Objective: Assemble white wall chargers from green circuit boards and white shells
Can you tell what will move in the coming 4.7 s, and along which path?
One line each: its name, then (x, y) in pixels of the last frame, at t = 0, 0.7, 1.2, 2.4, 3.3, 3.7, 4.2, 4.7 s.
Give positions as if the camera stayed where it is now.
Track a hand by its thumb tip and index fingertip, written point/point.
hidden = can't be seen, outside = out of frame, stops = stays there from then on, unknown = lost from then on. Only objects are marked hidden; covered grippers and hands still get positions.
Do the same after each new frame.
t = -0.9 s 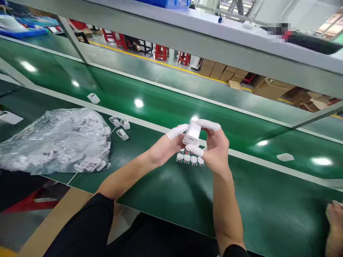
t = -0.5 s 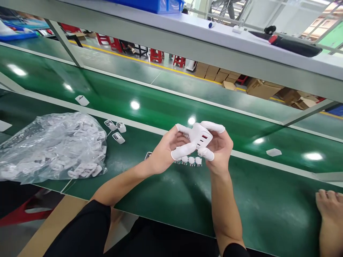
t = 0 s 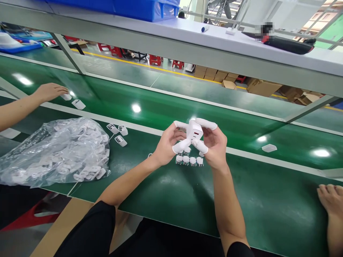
white wall charger: (195, 131) (198, 130) (193, 124) (175, 122) (152, 118) (145, 118) (99, 107) (99, 107)
white charger shell with ports: (121, 141) (121, 141) (121, 141) (121, 141) (121, 141) (121, 141) (119, 144) (167, 146)
left hand: (195, 146)/(188, 130) (192, 133)/(188, 127) (182, 125)/(179, 122) (177, 128)/(170, 120) (159, 122)/(153, 118) (156, 121)/(151, 116) (126, 143)/(117, 138) (169, 148)/(171, 144)
right hand: (190, 142)/(196, 122) (190, 135)/(192, 121) (200, 123)/(198, 118) (209, 121)/(202, 119) (204, 122)/(199, 121) (203, 122)/(198, 122) (202, 123)/(197, 123) (181, 145)/(181, 146)

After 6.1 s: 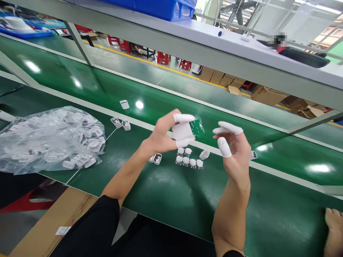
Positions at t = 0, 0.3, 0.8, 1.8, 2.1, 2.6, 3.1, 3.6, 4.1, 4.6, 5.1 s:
white charger shell with ports: (183, 132) (162, 107) (162, 114) (179, 136) (190, 141) (191, 146) (197, 150) (194, 152) (195, 152) (196, 152) (198, 150)
green circuit board: (197, 128) (166, 99) hidden hidden (197, 142) (205, 150) (224, 165) (211, 163) (209, 162) (208, 161) (203, 152)
empty white charger shell: (243, 148) (243, 148) (196, 127) (204, 155) stops
left hand: (194, 139)/(193, 121) (168, 107)/(163, 99) (168, 120)/(165, 110) (179, 143)/(180, 136) (189, 142)/(204, 137) (196, 152)/(199, 147) (199, 159)/(207, 142) (199, 164)/(210, 146) (200, 161)/(211, 146) (201, 161)/(212, 147) (202, 161)/(208, 143)
right hand: (219, 139)/(219, 125) (191, 130)/(192, 123) (195, 131)/(194, 123) (214, 155)/(220, 150) (202, 152)/(204, 153) (210, 156)/(210, 158) (213, 176)/(242, 157) (204, 172)/(224, 156) (203, 173)/(219, 155) (202, 170)/(221, 155) (200, 166)/(219, 149)

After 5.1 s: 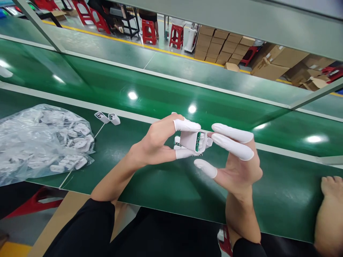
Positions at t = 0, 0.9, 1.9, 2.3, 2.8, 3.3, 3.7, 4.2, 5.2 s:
white charger shell with ports: (192, 141) (194, 143) (226, 158) (222, 145) (215, 140) (209, 147) (167, 181) (151, 179) (124, 158)
left hand: (198, 153)/(204, 131) (203, 145)/(190, 131) (218, 170)/(204, 153) (216, 157)/(202, 133) (213, 145)/(208, 137) (202, 155)/(199, 134) (172, 191)/(169, 178) (158, 181)/(158, 177) (131, 155)/(128, 158)
right hand: (197, 158)/(218, 138) (202, 133)/(195, 138) (225, 153)/(208, 140) (222, 148)/(214, 131) (215, 129)/(208, 135) (198, 156)/(202, 137) (177, 199)/(178, 184) (184, 182)/(184, 176) (183, 180)/(184, 177)

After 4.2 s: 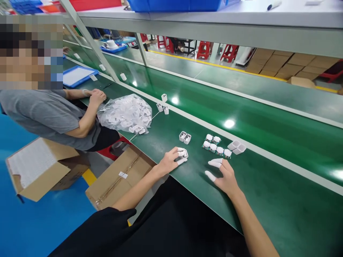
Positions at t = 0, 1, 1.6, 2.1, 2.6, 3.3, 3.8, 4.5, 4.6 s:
white charger shell with ports: (182, 153) (168, 133) (169, 129) (193, 138) (198, 133) (202, 117) (196, 106) (186, 92) (186, 92)
left hand: (186, 160)/(186, 157) (171, 135)/(169, 136) (167, 128)/(167, 132) (198, 142)/(200, 144) (204, 140)/(205, 143) (204, 114)/(203, 117) (200, 110)/(197, 108) (168, 111)/(165, 109) (169, 110)/(165, 109)

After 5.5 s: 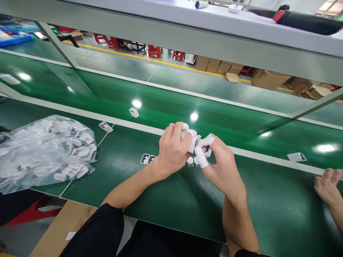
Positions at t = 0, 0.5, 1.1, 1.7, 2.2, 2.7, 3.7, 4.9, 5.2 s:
white charger shell with ports: (190, 140) (190, 137) (191, 142) (191, 148) (191, 148) (192, 149) (225, 132) (199, 149) (177, 155)
green circuit board: (197, 143) (202, 141) (210, 149) (203, 153) (202, 154) (201, 152) hidden hidden hidden
left hand: (193, 136)/(189, 142) (189, 135)/(193, 134) (194, 142)/(195, 141) (198, 144)/(199, 143) (198, 144)/(199, 143) (201, 146)/(197, 147) (211, 161)/(199, 128) (196, 146)/(195, 144) (175, 155)/(175, 145)
right hand: (200, 150)/(202, 156) (211, 147)/(212, 150) (202, 162)/(231, 146) (199, 169)/(216, 149) (198, 169)/(212, 151) (195, 165)/(213, 144) (236, 127)/(227, 124) (207, 134)/(198, 141) (172, 155)/(180, 146)

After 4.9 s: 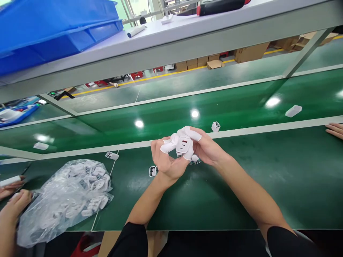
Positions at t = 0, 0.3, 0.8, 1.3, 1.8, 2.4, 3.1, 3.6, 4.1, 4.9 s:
white charger shell with ports: (184, 146) (170, 158) (130, 172) (129, 165) (133, 161) (143, 164) (146, 163) stops
white wall charger: (112, 156) (112, 156) (112, 156) (112, 156) (112, 156) (112, 156) (118, 155) (129, 154) (120, 135) (158, 147)
left hand: (184, 143)/(178, 142) (171, 158)/(166, 150) (134, 169)/(131, 167) (134, 164)/(131, 162) (138, 161)/(137, 159) (147, 165)/(140, 159) (122, 156)/(117, 153) (134, 150)/(129, 151) (106, 135)/(116, 134) (147, 132)/(164, 148)
right hand: (182, 130)/(182, 139) (164, 159)/(169, 149) (165, 163)/(161, 157) (165, 161)/(163, 161) (170, 157)/(167, 158) (182, 134)/(182, 135) (173, 137)/(172, 130) (161, 140)/(162, 130) (149, 155)/(143, 143) (162, 147)/(156, 138)

